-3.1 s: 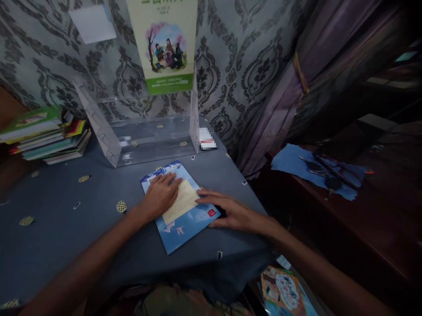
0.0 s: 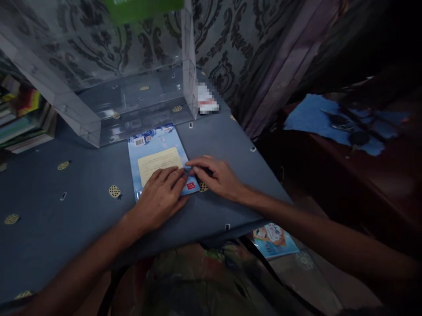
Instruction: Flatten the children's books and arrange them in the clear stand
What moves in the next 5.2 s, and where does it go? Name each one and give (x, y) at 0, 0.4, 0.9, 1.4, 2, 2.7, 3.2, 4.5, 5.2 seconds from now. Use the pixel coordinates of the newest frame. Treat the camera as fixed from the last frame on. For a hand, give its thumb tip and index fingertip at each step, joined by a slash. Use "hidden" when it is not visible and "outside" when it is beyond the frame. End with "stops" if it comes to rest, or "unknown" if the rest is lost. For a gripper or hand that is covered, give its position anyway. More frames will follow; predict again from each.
blue Andersen's fairy tales book: (160, 164) (162, 163) (161, 165) (159, 168) (149, 177) (145, 177) (147, 178) (139, 145) (147, 118)
left hand: (189, 193)/(187, 178) (187, 191)/(188, 179) (172, 173)/(178, 167) (171, 144)/(175, 137) (151, 165)/(148, 163) (183, 199)/(180, 179) (178, 206)/(174, 177) (98, 140)/(111, 166) (131, 128)/(138, 137)
right hand: (194, 168)/(183, 165) (203, 173)/(191, 171) (193, 194)/(187, 190) (195, 193)/(188, 193) (185, 150)/(177, 151) (193, 180)/(182, 187) (184, 176)/(175, 174) (175, 133)/(172, 132) (170, 131)/(168, 126)

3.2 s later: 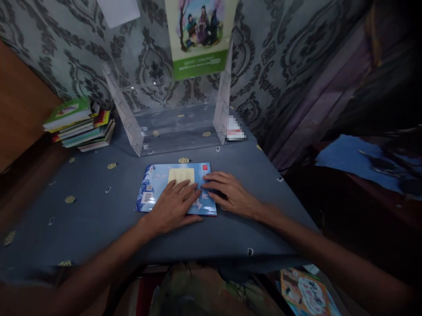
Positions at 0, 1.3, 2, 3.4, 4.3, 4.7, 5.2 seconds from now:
blue Andersen's fairy tales book: (177, 187) (181, 159) (187, 140) stops
left hand: (201, 219)/(200, 191) (160, 151)/(159, 170) (175, 145)/(175, 152) (173, 145)/(177, 154) (174, 144)/(177, 153) (170, 142)/(176, 150) (159, 140)/(173, 147)
right hand: (209, 192)/(201, 188) (210, 154)/(205, 152) (204, 152)/(201, 147) (215, 141)/(220, 132) (251, 101)/(205, 75) (208, 121)/(210, 123) (200, 129)/(200, 131)

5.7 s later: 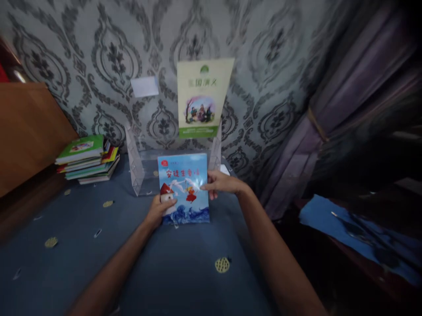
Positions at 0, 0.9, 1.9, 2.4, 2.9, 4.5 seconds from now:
blue Andersen's fairy tales book: (185, 190) (200, 155) (198, 78) (192, 78) (195, 92) (198, 104)
left hand: (177, 200)/(174, 195) (183, 164)/(181, 162) (188, 87)/(180, 93) (189, 89)/(182, 91) (191, 99)/(184, 100) (185, 89)/(185, 89)
right hand: (198, 191)/(197, 184) (212, 154)/(212, 155) (223, 79)/(220, 69) (217, 77)/(216, 71) (220, 94)/(218, 87) (226, 86)/(213, 102)

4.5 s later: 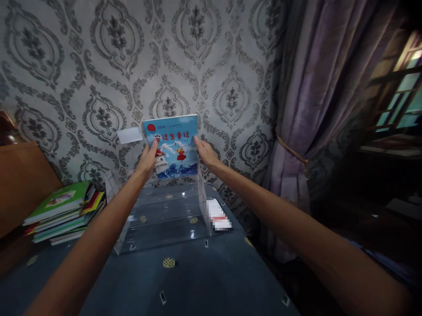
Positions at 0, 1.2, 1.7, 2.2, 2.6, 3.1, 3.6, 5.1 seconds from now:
bright green picture book: (60, 198) (60, 198) (60, 198) (60, 198) (60, 198) (59, 200) (59, 201) (62, 215)
right hand: (193, 136)/(187, 146) (194, 109)/(187, 128) (194, 114)/(181, 128) (205, 119)/(194, 135) (177, 229)/(194, 245) (169, 262)/(177, 284) (169, 265)/(179, 289) (167, 267)/(176, 287)

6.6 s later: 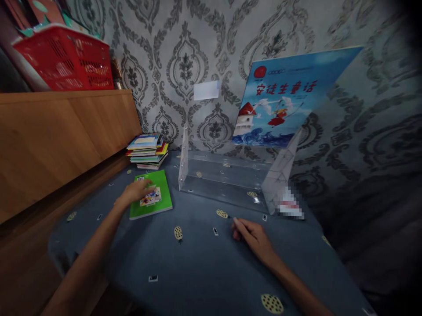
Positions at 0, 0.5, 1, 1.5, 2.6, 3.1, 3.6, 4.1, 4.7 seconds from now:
bright green picture book: (150, 194) (151, 195) (155, 206) (164, 225) (242, 246) (244, 246) (248, 244) (245, 243) (244, 245)
left hand: (153, 189)/(151, 184) (146, 177)/(143, 175) (148, 185)/(143, 182) (156, 196)/(151, 192) (195, 226)/(192, 214) (207, 220)/(205, 217) (242, 231)/(252, 224) (244, 234)/(248, 231) (206, 266)/(214, 233)
right hand: (233, 218)/(231, 232) (233, 218)/(231, 233) (237, 216)/(233, 231) (236, 216)/(235, 232) (267, 214)/(266, 226) (266, 217)/(267, 227) (270, 215)/(267, 226) (248, 225)/(244, 226) (254, 223)/(251, 226)

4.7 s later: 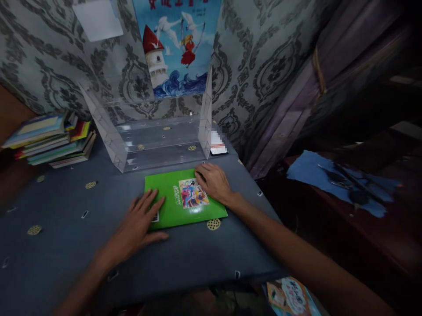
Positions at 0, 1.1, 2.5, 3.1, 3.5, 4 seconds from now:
bright green picture book: (185, 197) (192, 202) (194, 199) (192, 197) (190, 194) (191, 193)
left hand: (166, 228)/(166, 197) (160, 187)/(177, 177) (168, 179)/(174, 173) (174, 175)/(179, 170) (204, 195)/(216, 192) (205, 215)/(228, 220)
right hand: (196, 173)/(195, 175) (215, 233)/(210, 215) (197, 167)/(191, 164) (203, 160)/(198, 159) stops

